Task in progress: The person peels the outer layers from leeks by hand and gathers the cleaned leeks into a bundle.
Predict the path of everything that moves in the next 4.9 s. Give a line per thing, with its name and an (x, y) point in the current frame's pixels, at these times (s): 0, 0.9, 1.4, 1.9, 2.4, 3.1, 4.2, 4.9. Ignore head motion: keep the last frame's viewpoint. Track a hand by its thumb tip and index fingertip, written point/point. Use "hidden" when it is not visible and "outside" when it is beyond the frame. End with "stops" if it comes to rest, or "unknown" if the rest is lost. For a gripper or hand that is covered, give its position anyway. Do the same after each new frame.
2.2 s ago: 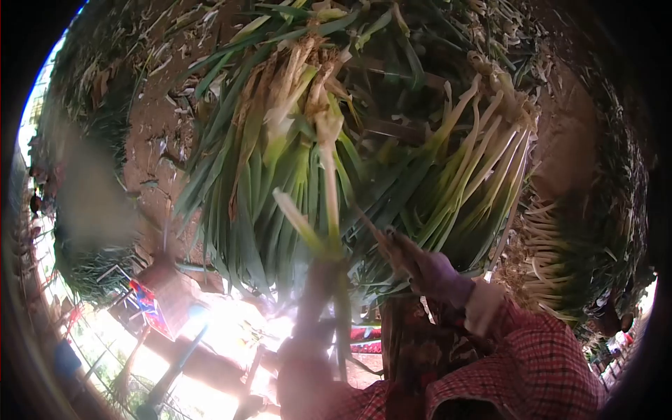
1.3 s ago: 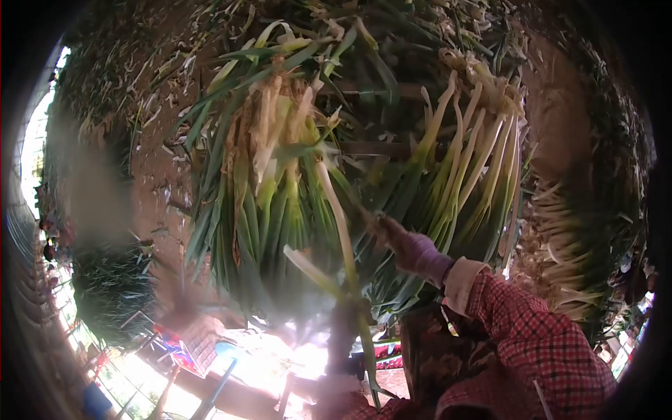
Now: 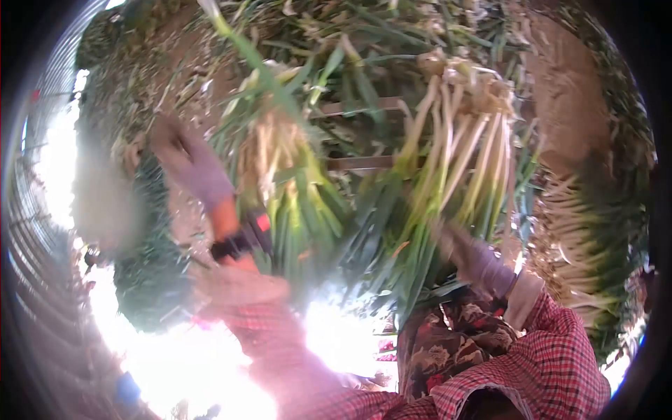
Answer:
small knife: (433, 226) (348, 245) (360, 277) (333, 243) (329, 246) (361, 277) (378, 206) (323, 244)
broad-leaved leek: hidden (303, 208) (327, 274) (333, 280) (334, 281) (342, 305) (438, 193) (438, 193)
left hand: (254, 166)/(246, 170) (313, 232)/(291, 219) (338, 285)/(318, 262) (344, 288)/(325, 266) (343, 286)/(329, 267) (348, 312)/(350, 301) (275, 237)/(262, 228) (292, 227)/(272, 218)
right hand: (449, 267)/(441, 234) (381, 279)/(367, 247) (373, 328)/(372, 294) (353, 266)/(341, 238) (355, 277)/(341, 247) (386, 297)/(370, 269) (393, 248)/(382, 223) (358, 275)/(338, 243)

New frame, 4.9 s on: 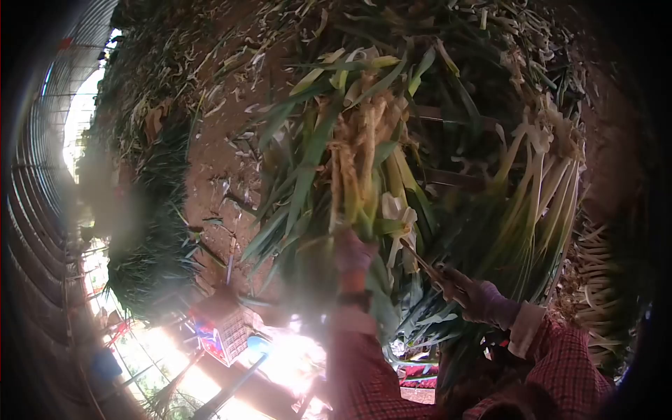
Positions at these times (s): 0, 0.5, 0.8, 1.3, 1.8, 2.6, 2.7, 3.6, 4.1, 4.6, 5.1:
small knife: (426, 267) (433, 285) (462, 281) (476, 315) (473, 297) (470, 270) (475, 289) (468, 245) (471, 249) (479, 237) (571, 263)
thick leek: (359, 218) (381, 215) (383, 210) (434, 272) (445, 277) (439, 268) (438, 274) (454, 299) (449, 301) (463, 302) (525, 266)
left hand: (376, 239)/(346, 222) (396, 235)/(372, 223) (397, 235)/(377, 214) (446, 284)/(423, 260) (458, 296)/(432, 268) (448, 283)/(424, 256) (450, 286)/(428, 260) (467, 308)/(455, 288) (453, 314)/(450, 298) (474, 319)/(461, 294) (531, 291)/(516, 245)
right hand: (463, 306)/(447, 268) (472, 321)/(458, 283) (492, 322)/(484, 283) (501, 336)/(494, 306) (487, 317)/(485, 286) (494, 304)/(490, 277) (492, 312)/(490, 281) (482, 275)/(480, 241) (487, 279)/(486, 242) (493, 273)/(494, 238) (558, 276)/(566, 249)

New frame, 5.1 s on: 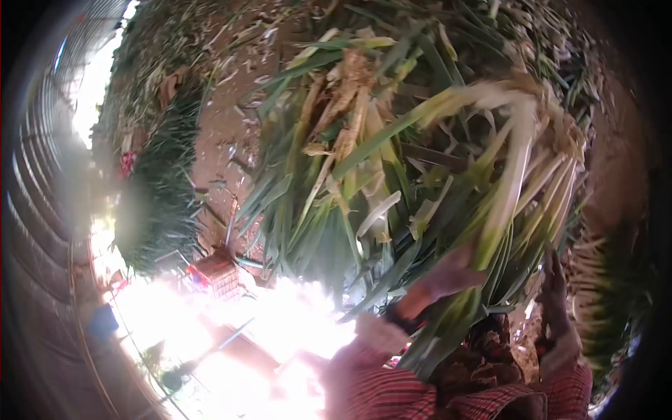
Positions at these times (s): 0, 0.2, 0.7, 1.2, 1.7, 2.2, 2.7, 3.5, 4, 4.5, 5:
small knife: (548, 262) (521, 261) (425, 254) (414, 277) (393, 215) (521, 264) (507, 270) (448, 261) (439, 259) (404, 242) (395, 237)
thick leek: (485, 250) (505, 213) (499, 217) (499, 217) (499, 217) hidden hidden hidden hidden hidden hidden
thin leek: hidden (299, 220) (309, 210) (371, 259) (377, 264) (462, 249) (489, 290) hidden hidden hidden hidden
leek with tan skin: hidden hidden hidden hidden hidden (334, 183) (334, 183) (330, 187) (379, 249) stops
left hand: (488, 277)/(480, 228) (510, 240)/(508, 205) (318, 211)/(311, 206) (377, 263)/(373, 250) (381, 273)/(374, 257) (468, 262)/(462, 246) (513, 332)/(514, 312) (336, 198)/(323, 190) (394, 260)/(387, 249) (387, 262)/(372, 239) (388, 267)/(375, 243)
right hand: (533, 273)/(545, 246) (542, 291)/(553, 262) (439, 299)/(432, 264) (422, 317)/(416, 289) (406, 255)/(407, 219) (486, 298)/(491, 270) (509, 315)/(519, 274) (463, 307)/(463, 270) (436, 321)/(428, 287) (420, 290)/(419, 253) (414, 268)/(410, 237)

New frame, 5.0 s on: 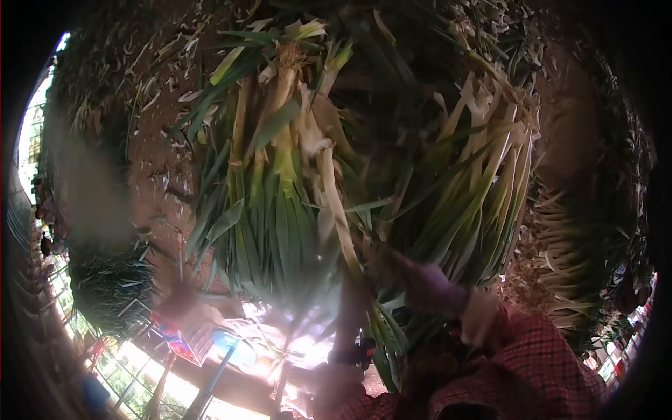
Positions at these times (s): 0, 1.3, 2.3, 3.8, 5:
small knife: (370, 248) (496, 257) (406, 248) (378, 216) (422, 258)
leek with tan skin: (355, 269) (487, 194) (487, 194) hidden hidden
long curved leek: hidden (328, 187) (356, 276) (363, 304) (405, 210)
pale-stemmed leek: hidden hidden (240, 171) (240, 171) (245, 189)
left hand: (366, 279)/(344, 256) (331, 193)/(301, 177) (372, 286)/(354, 273) (381, 315)/(374, 302) (276, 206)/(258, 203)
right hand: (398, 276)/(385, 245) (507, 307)/(506, 274) (432, 319)/(412, 296) (390, 254)/(375, 225) (444, 309)/(438, 267)

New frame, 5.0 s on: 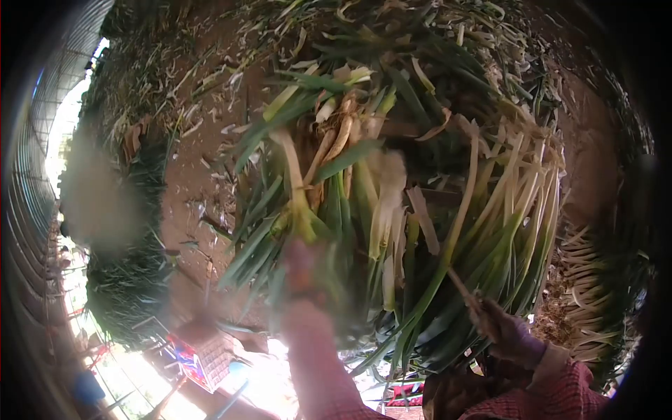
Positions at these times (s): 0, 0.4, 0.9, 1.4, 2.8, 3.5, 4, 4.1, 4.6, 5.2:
small knife: (467, 294) (455, 311) (438, 290) hidden (433, 281) (470, 354) (403, 240) (428, 276) (530, 271) (481, 300)
pale-stemmed leek: (302, 223) (412, 295) (412, 310) hidden (407, 317) (418, 322) (406, 324) (401, 325) (511, 254) (482, 231)
left hand: (325, 244)/(306, 240) (424, 313)/(398, 304) (416, 321)/(398, 316) (452, 270)/(442, 259) (415, 333)/(411, 324) (432, 336)/(395, 307) (420, 342)/(399, 309) (419, 346)/(398, 310) (498, 295)/(499, 245) (312, 227)/(298, 223)
right hand: (486, 342)/(482, 301) (469, 356)/(464, 319) (457, 330)/(455, 295) (455, 287)/(455, 256) (461, 304)/(446, 281) (484, 379)/(471, 353) (427, 273)/(414, 245) (441, 288)/(423, 269) (537, 300)/(536, 268) (497, 348)/(494, 300)

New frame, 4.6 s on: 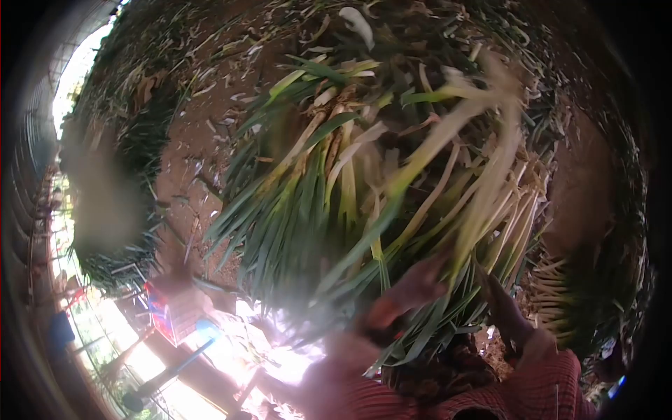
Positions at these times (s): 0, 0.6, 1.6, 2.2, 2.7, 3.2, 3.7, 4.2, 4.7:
small knife: (483, 278) (426, 290) hidden (379, 306) (369, 288) (361, 273) (363, 274) (488, 268) (463, 298)
pale-stemmed leek: (462, 254) (448, 233) (448, 233) hidden hidden hidden hidden hidden hidden
leek with dry outer leaf: hidden (290, 191) (370, 308) (362, 308) (355, 310) (352, 314) (363, 318) (441, 278) (451, 253)
left hand: (440, 286)/(447, 241) (292, 197)/(281, 191) (383, 324)/(369, 301) (378, 318)/(364, 290) (368, 316)/(359, 295) (366, 325)/(362, 304) (374, 328)/(370, 308) (437, 292)/(434, 255) (417, 248)/(405, 222)
right hand: (485, 307)/(490, 277) (434, 338)/(438, 292) (421, 369)/(405, 355) (400, 340)/(394, 305) (392, 315)/(386, 285) (393, 298)/(377, 275) (391, 296)/(382, 266) (490, 296)/(495, 270) (466, 326)/(472, 293)

